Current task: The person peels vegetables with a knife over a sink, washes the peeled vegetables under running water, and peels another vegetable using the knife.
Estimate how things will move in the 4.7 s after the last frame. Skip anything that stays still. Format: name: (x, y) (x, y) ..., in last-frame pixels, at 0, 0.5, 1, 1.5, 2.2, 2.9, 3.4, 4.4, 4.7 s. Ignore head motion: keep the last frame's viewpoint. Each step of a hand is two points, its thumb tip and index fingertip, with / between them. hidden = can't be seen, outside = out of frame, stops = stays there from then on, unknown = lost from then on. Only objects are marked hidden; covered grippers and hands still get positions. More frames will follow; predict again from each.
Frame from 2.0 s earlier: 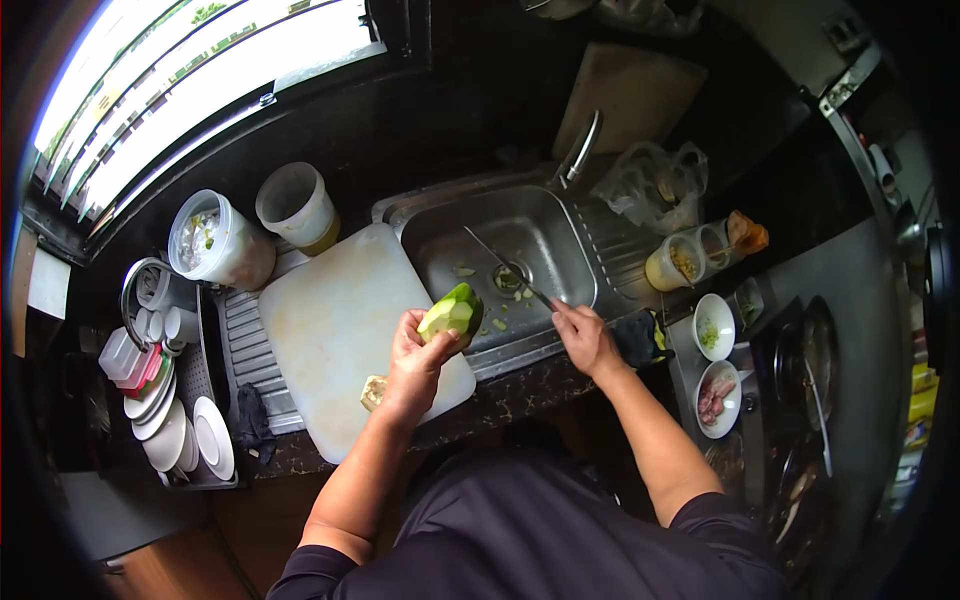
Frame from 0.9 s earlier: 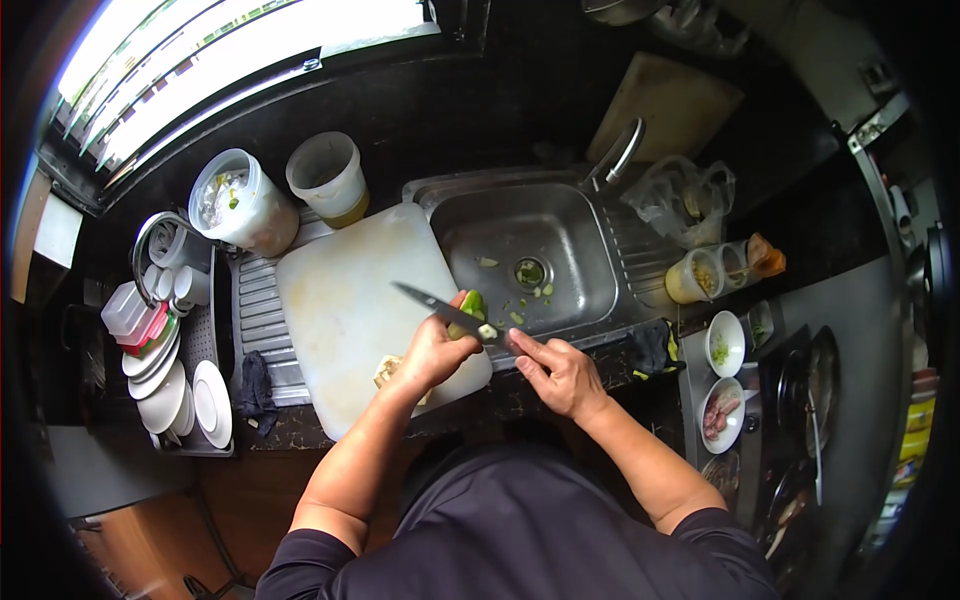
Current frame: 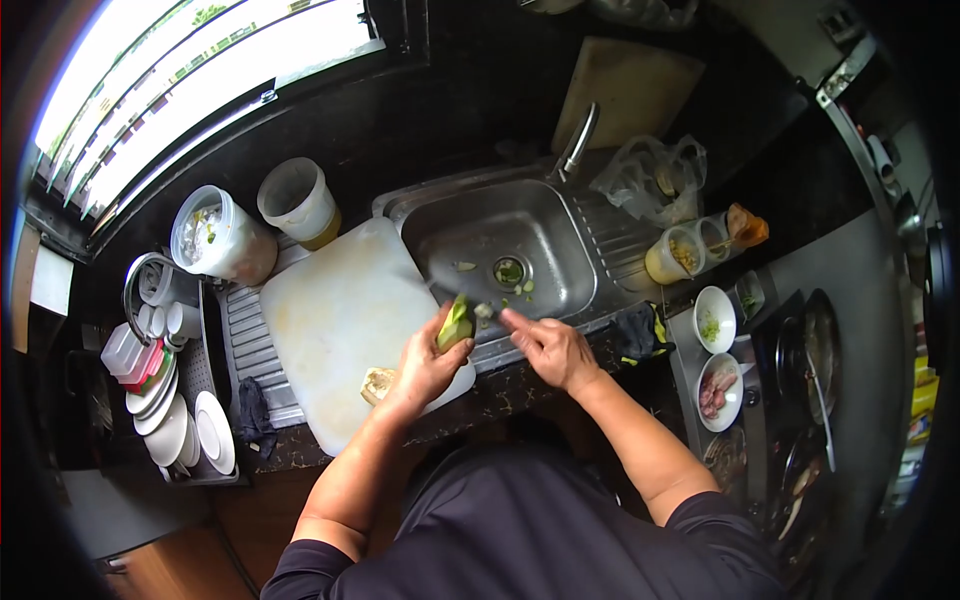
kitchen knife: (473, 309) (440, 317) (520, 289) (509, 292) (440, 308) (456, 302) (443, 301) (513, 289) (493, 296)
green vegetable half (chayote): (454, 322) (462, 315) (460, 321) (466, 321) (461, 320) (455, 314) (465, 315) stops
left hand: (471, 345)/(462, 313) (479, 334)/(474, 320) (471, 334)/(468, 314) (479, 341)/(478, 317) (468, 332)/(469, 307) (455, 321)/(459, 299) (469, 322)/(460, 290) (492, 335)/(489, 317) (491, 329)/(482, 305)
right hand: (518, 333)/(512, 311) (512, 351)/(502, 323) (564, 322)/(559, 306) (547, 323)/(541, 306) (515, 343)/(507, 314) (523, 339)/(516, 313) (519, 340)/(510, 313) (555, 321)/(554, 303) (541, 335)/(533, 307)

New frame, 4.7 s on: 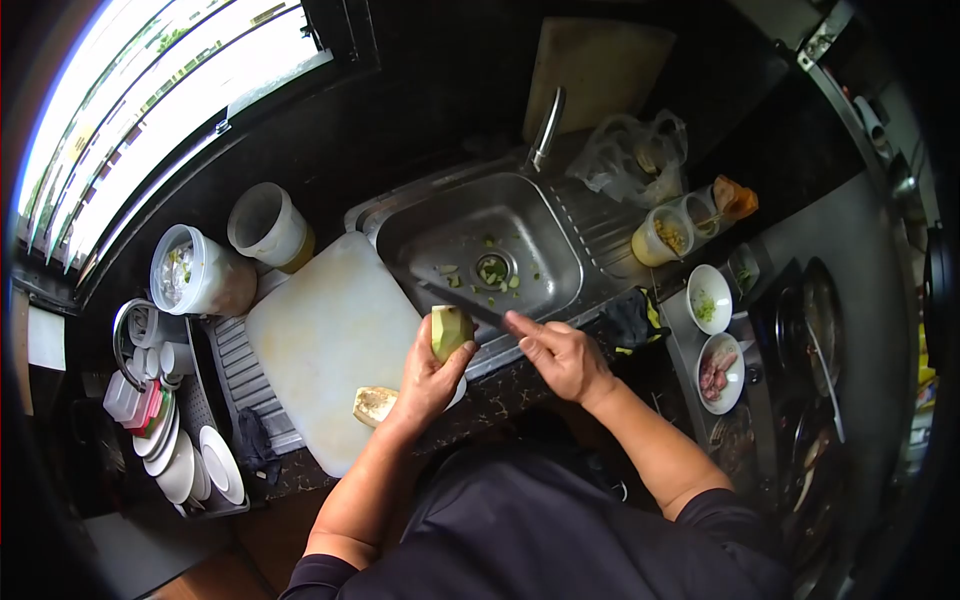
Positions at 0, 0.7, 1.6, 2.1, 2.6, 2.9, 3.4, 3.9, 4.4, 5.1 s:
kitchen knife: (470, 307) (463, 277) (422, 332) (459, 295) (472, 277) (455, 291) (462, 317) (441, 329) (539, 301) (450, 355)
green vegetable half (chayote): (450, 331) (443, 328) (437, 332) (443, 339) (457, 342) (457, 339) (450, 349) (464, 353) (447, 363) (399, 329)
left hand: (471, 342)/(460, 317) (453, 334)/(452, 315) (416, 316)/(439, 313) (427, 329)/(449, 323) (436, 331)/(459, 324) (439, 322)/(461, 319) (449, 352)/(465, 326) (440, 336)/(486, 340) (425, 349)/(474, 344) (389, 326)/(395, 315)
right hand: (524, 343)/(513, 314) (527, 328)/(519, 304) (501, 359)/(490, 329) (523, 336)/(513, 313) (533, 326)/(525, 306) (523, 342)/(510, 319) (518, 354)/(506, 324) (513, 367)/(505, 336) (586, 334)/(583, 315) (524, 394)/(515, 366)

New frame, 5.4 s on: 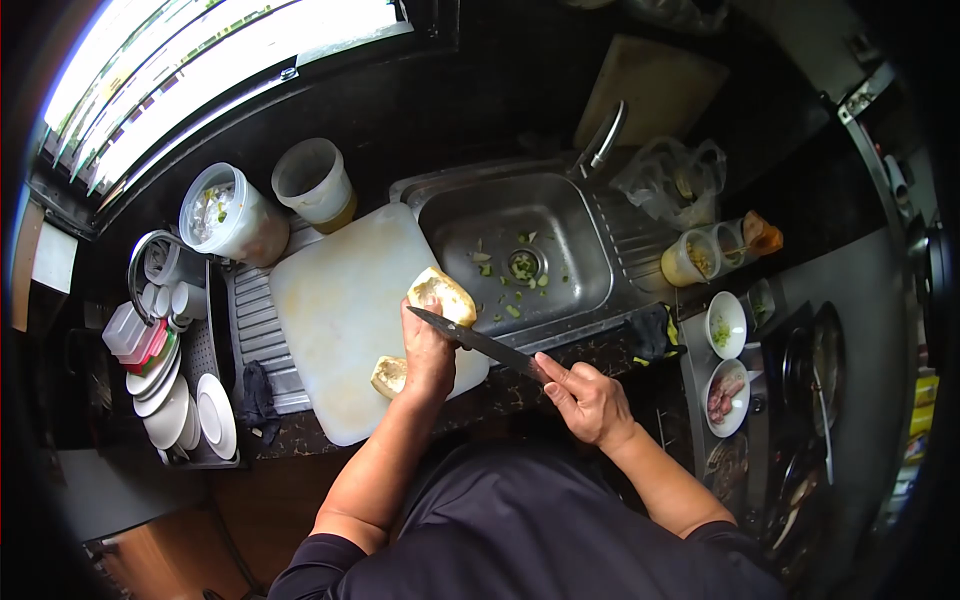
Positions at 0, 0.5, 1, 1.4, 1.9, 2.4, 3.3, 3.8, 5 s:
kitchen knife: (480, 342) (460, 302) (480, 309) (484, 314) (498, 260) (511, 286) (506, 314) (511, 321) (508, 293)
green vegetable half (chayote): (442, 300) (472, 314) (476, 310) (472, 305) (509, 333) (483, 326) (458, 299) (475, 303) (508, 332)
left hand: (429, 292)/(431, 291) (463, 303)/(468, 303) (470, 304)/(476, 301) (467, 295)/(475, 294) (505, 325)/(511, 321) (495, 339)/(479, 308) (462, 306)/(451, 276) (471, 304)/(462, 277) (503, 327)/(508, 311)
right hand: (548, 387)/(543, 356) (523, 350)/(519, 321) (544, 358)/(537, 330) (550, 361)/(544, 331) (533, 302)/(530, 287) (559, 341)/(554, 317) (564, 364)/(560, 337) (568, 371)/(564, 345) (558, 346)/(554, 321)

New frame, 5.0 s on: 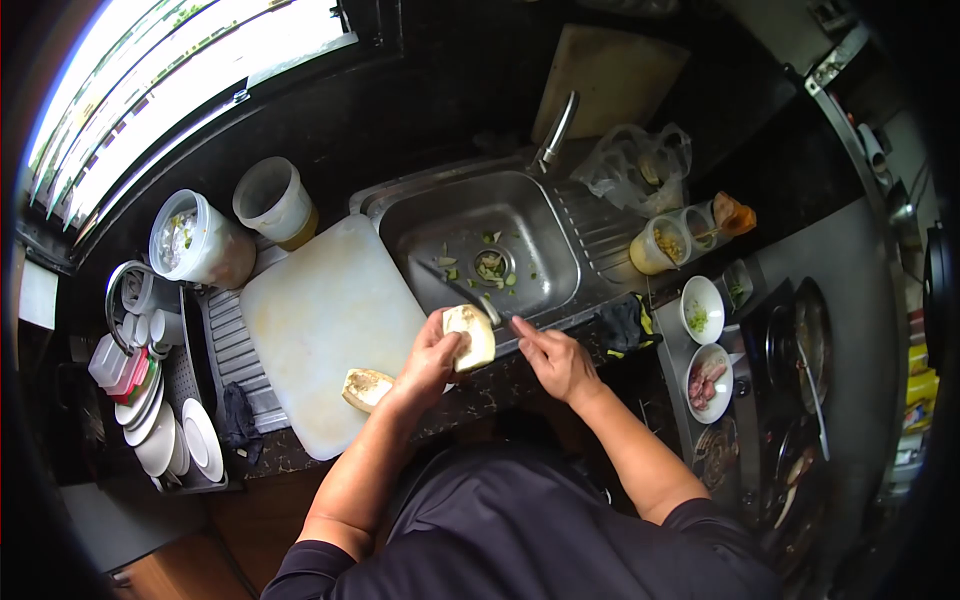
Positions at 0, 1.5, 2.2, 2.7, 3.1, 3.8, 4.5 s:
kitchen knife: (468, 297) (463, 323) (434, 305) (472, 244) (505, 266) (601, 247) (584, 250)
green vegetable half (chayote): (470, 336) (436, 317) (429, 313) (497, 343) (444, 304) (422, 336) (470, 281)
left hand: (463, 332)/(469, 315) (429, 329)/(431, 315) (424, 315)/(436, 305) (493, 353)/(504, 336) (404, 282)/(463, 285) (397, 318)/(425, 304) (462, 270)/(464, 253)
right hand: (523, 346)/(517, 321) (523, 354)/(516, 325) (489, 334)/(483, 305) (507, 282)/(509, 271) (534, 307)/(533, 302) (609, 291)/(625, 267) (529, 177)/(536, 160)

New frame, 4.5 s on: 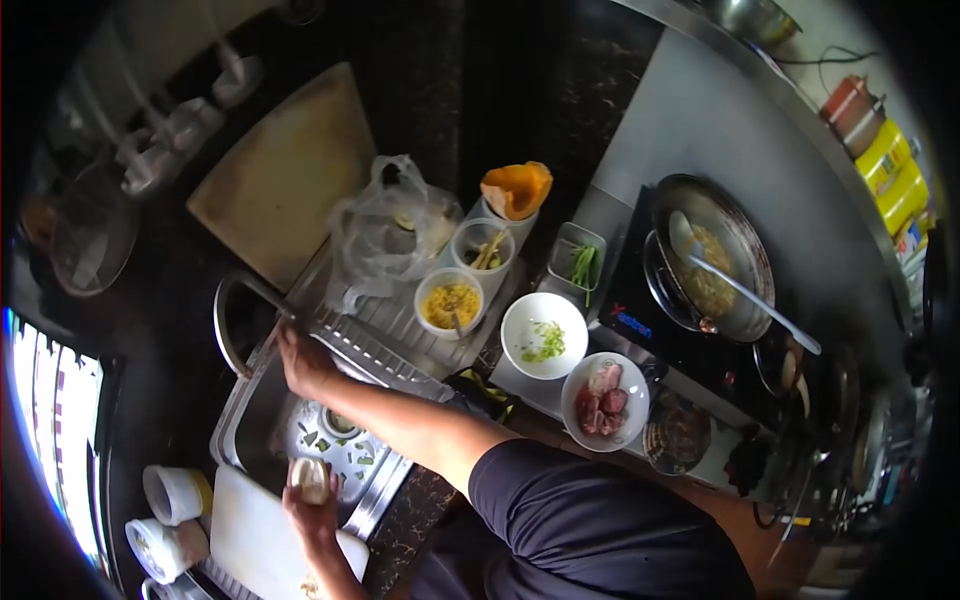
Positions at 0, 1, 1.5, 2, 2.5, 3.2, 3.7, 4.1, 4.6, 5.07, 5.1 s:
green vegetable half (chayote): (309, 480) (278, 475) (265, 472) (269, 533) stops
left hand: (293, 482)/(292, 456) (306, 400)/(299, 389) (264, 479)/(251, 465) (271, 545)/(260, 542) (317, 515)/(307, 502) (537, 557)/(535, 543) (624, 574)/(617, 566) (636, 564)/(628, 558) outside outside outside
right hand: (285, 353)/(283, 325) (334, 438)/(325, 428) (319, 390)/(321, 359) (286, 344)/(292, 311) (368, 460)/(360, 448) (710, 594)/(712, 592) (774, 554)/(786, 547) (801, 528)/(800, 526) (830, 502)/(822, 502) stops

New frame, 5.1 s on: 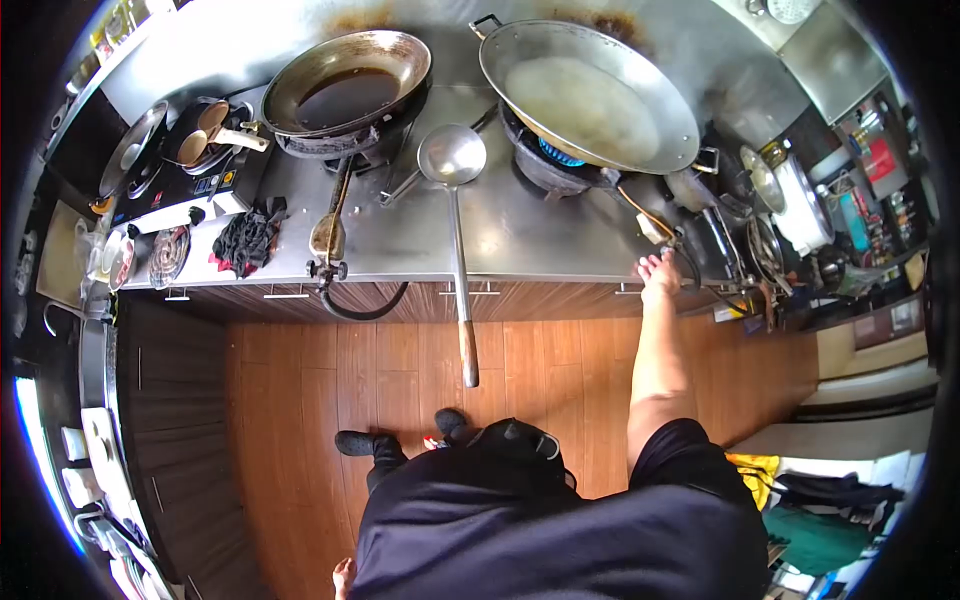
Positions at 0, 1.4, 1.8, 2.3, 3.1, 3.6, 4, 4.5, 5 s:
left hand: (352, 551)/(353, 551) (280, 563)/(282, 562) (265, 556)/(270, 555) (105, 507)/(104, 507) unknown
right hand: (671, 247)/(655, 252) (230, 373)/(232, 366) (119, 381)/(119, 380) (100, 375)/(100, 372) (98, 353)/(101, 346) (96, 363)/(98, 358) (96, 363)/(100, 358) (98, 371)/(102, 365) (99, 371)/(103, 366)

